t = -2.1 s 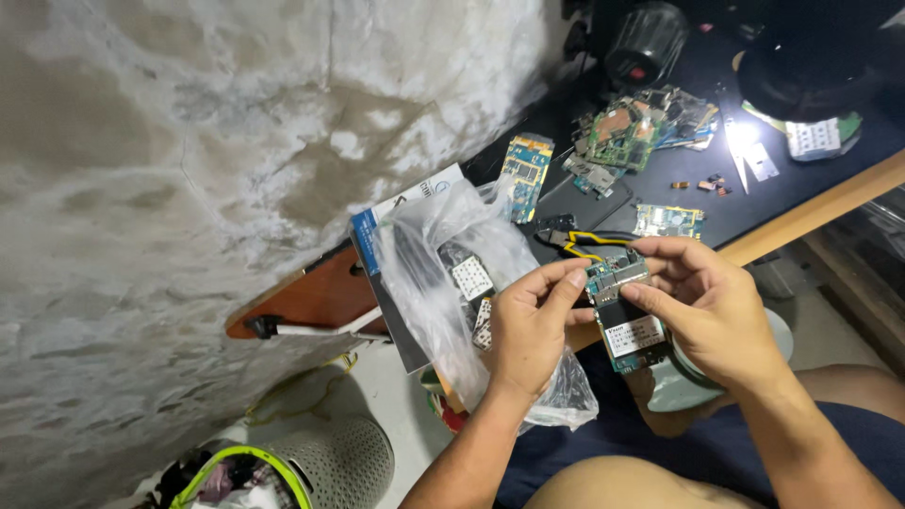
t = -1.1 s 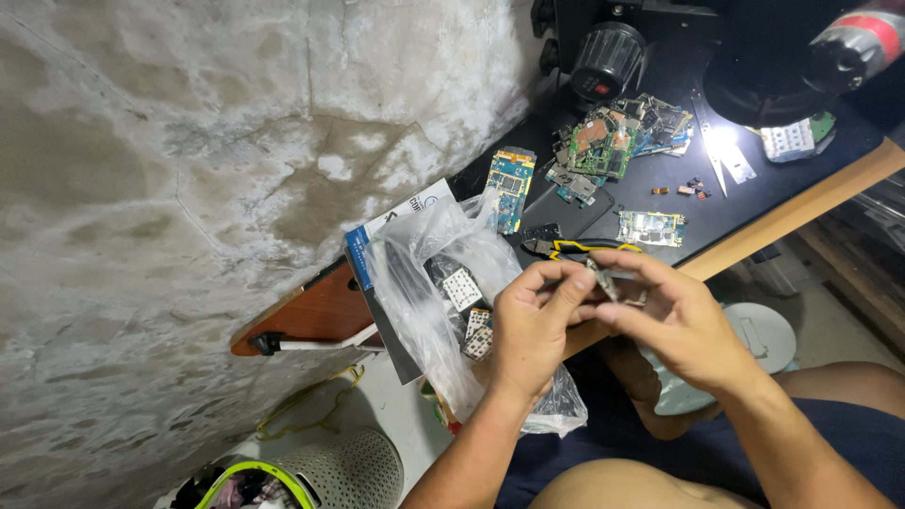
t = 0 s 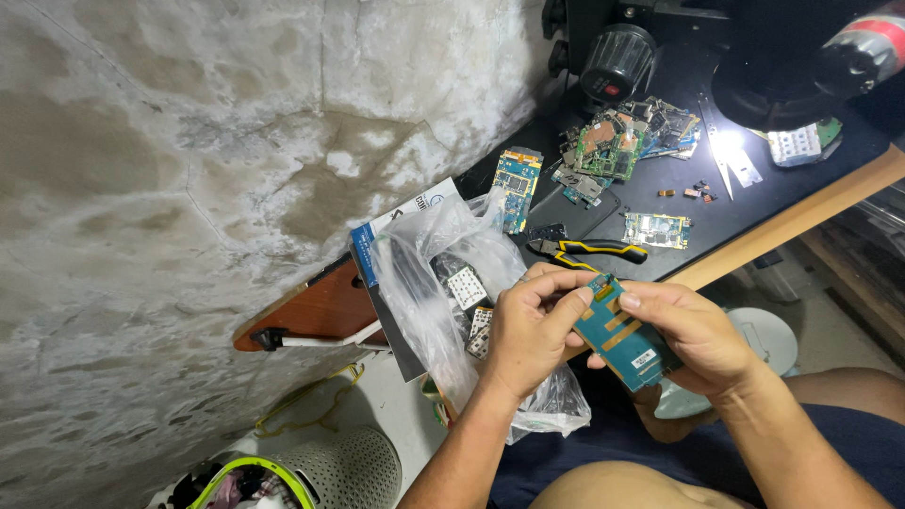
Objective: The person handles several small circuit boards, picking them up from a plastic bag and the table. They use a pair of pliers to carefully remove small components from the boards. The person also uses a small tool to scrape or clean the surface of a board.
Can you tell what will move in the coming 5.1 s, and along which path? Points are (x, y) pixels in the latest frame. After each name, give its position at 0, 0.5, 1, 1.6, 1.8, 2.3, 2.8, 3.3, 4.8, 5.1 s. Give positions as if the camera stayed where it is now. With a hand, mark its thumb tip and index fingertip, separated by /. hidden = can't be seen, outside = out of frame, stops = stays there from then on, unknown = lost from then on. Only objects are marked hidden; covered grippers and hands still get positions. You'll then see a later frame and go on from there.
teal phone circuit board with white label: (624, 332) (624, 337) (622, 341) (599, 305) (604, 303) (593, 336) (592, 328) (602, 321) (595, 330) (602, 330)
left hand: (588, 291)/(597, 281) (595, 300)/(588, 283) (592, 306)/(598, 291) (569, 307)/(573, 292) (574, 315)/(580, 293) (563, 304)/(577, 299) (579, 313)/(583, 297) (590, 316)/(588, 290) (578, 311)/(564, 278) (587, 311)/(577, 279)
right hand: (630, 296)/(590, 304) (626, 306)/(590, 303) (628, 307)/(593, 314) (594, 324)/(591, 271) (586, 321)/(592, 275) (580, 325)/(578, 286) (597, 312)/(599, 297) (605, 311)/(611, 295) (705, 214)/(707, 209) (647, 299)/(633, 271)

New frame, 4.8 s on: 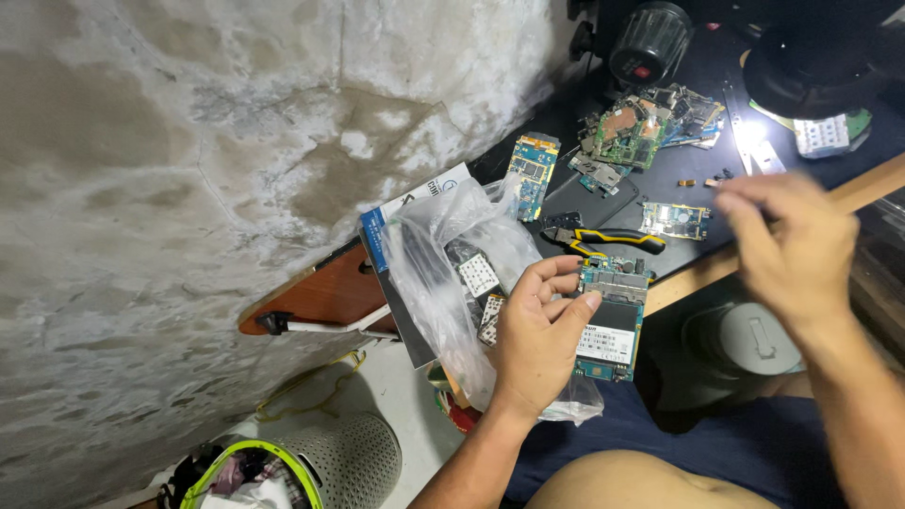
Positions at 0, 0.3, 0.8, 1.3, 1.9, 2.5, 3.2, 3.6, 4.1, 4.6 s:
teal phone circuit board with white label: (611, 317) (616, 318) (642, 320) (629, 308) (629, 311) (639, 308) (662, 313) (668, 310) (653, 301) (658, 332)
left hand: (594, 297)/(580, 263) (604, 298)/(593, 265) (605, 299)/(604, 265) (587, 295)/(583, 263) (589, 299)/(584, 269) (610, 314)/(608, 279) (613, 310)/(619, 290) (616, 312)/(624, 293) (618, 305)/(622, 281) (611, 313)/(608, 283)
right hand: (727, 202)/(729, 197) (663, 287)/(649, 258) (683, 276)/(675, 248) (678, 299)/(661, 266) (668, 310)/(656, 273) (628, 336)/(641, 271) (634, 333)/(669, 274) (632, 326)/(677, 270) (653, 320)/(649, 280) (694, 282)/(623, 306)

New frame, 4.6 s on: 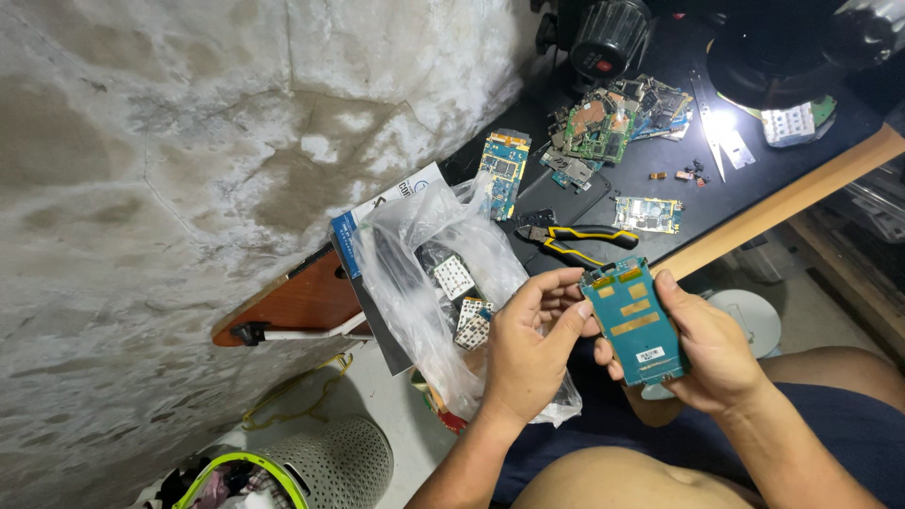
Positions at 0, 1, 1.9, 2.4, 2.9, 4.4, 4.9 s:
teal phone circuit board with white label: (633, 322) (617, 328) (602, 343) (602, 350) (610, 321) (602, 322) (612, 317)
left hand: (585, 307)/(582, 276) (583, 305)/(584, 277) (594, 313)/(598, 282) (595, 313)/(599, 283) (599, 319)/(599, 284) (567, 295)/(570, 271) (580, 308)/(577, 273)
right hand: (668, 270)/(600, 298) (642, 288)/(607, 298) (618, 316)/(612, 293) (613, 319)/(621, 295) (613, 315)/(621, 300) (645, 301)/(633, 273) (629, 319)/(613, 299)

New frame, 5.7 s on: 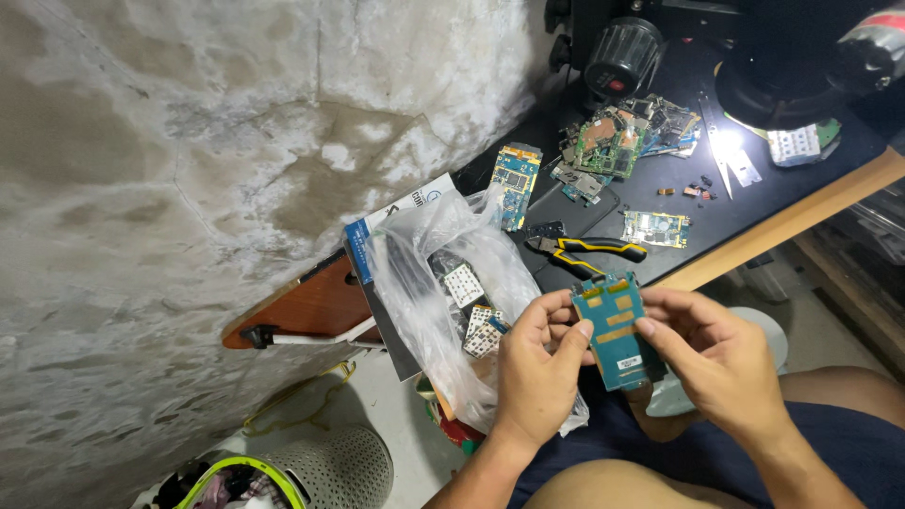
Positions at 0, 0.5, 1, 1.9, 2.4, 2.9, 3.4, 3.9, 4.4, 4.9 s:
teal phone circuit board with white label: (618, 332) (630, 350) (630, 359) (626, 375) (646, 395) (640, 385) (628, 370) (619, 332) (654, 300) (677, 299)
left hand: (587, 323)/(582, 298) (617, 336)/(596, 289) (630, 347)/(645, 325) (617, 346)/(618, 299) (643, 364)/(649, 335) (638, 351)/(647, 331) (615, 354)/(619, 350) (387, 361)/(384, 365) (440, 366)/(431, 370) (361, 332)/(369, 330)
right hand: (648, 327)/(640, 298) (674, 299)/(662, 297) (657, 321)/(645, 318) (651, 326)/(650, 298) (669, 337)/(674, 326) (661, 347)/(646, 334) (665, 345)/(657, 303) (641, 316)/(630, 290) (714, 290)/(704, 261) (737, 289)/(727, 261)

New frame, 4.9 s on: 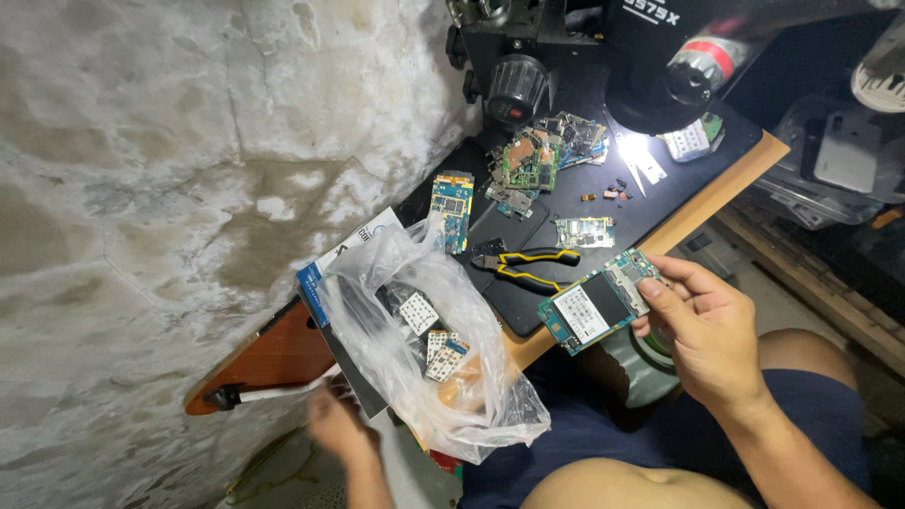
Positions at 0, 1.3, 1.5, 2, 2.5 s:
teal phone circuit board with white label: (602, 301) (604, 363) (604, 364) (603, 372) (606, 381)
left hand: (327, 386)/(336, 382) (577, 373)/(573, 337) (578, 372)/(575, 335) (581, 386)/(579, 337) (581, 399)/(578, 334)
right hand: (649, 284)/(638, 259) (632, 322)/(621, 301) (634, 324)/(623, 303) (631, 331)/(618, 310) (626, 335)/(609, 317)

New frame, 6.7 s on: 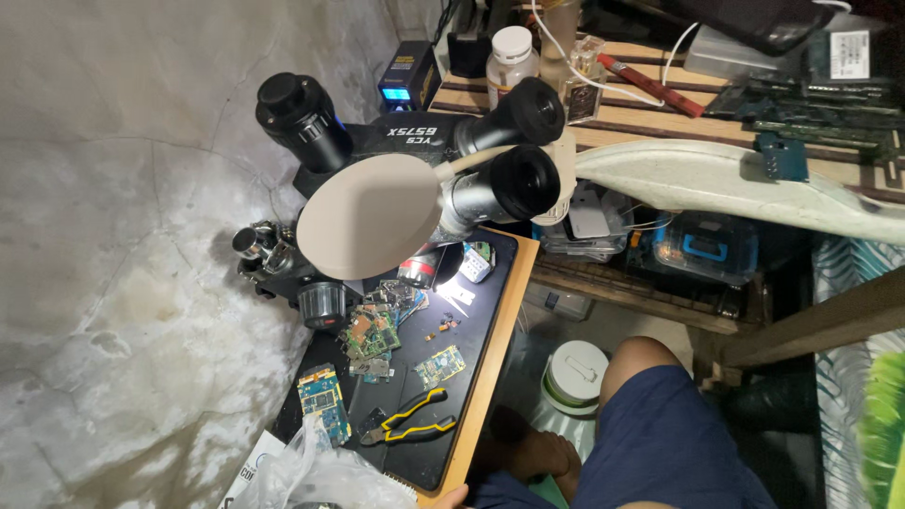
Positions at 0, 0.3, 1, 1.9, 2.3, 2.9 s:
teal phone circuit board with white label: hidden hidden (458, 459) (416, 477) (431, 454) (451, 443)
yellow and black cutting pliers: (397, 427) (397, 427) (397, 427) (426, 398) (481, 418) (479, 417)
left hand: (486, 471)/(465, 440) (501, 479)/(472, 435) (448, 450)/(445, 425) (408, 475)/(399, 449) (420, 453)/(410, 424) (442, 442)/(429, 418)

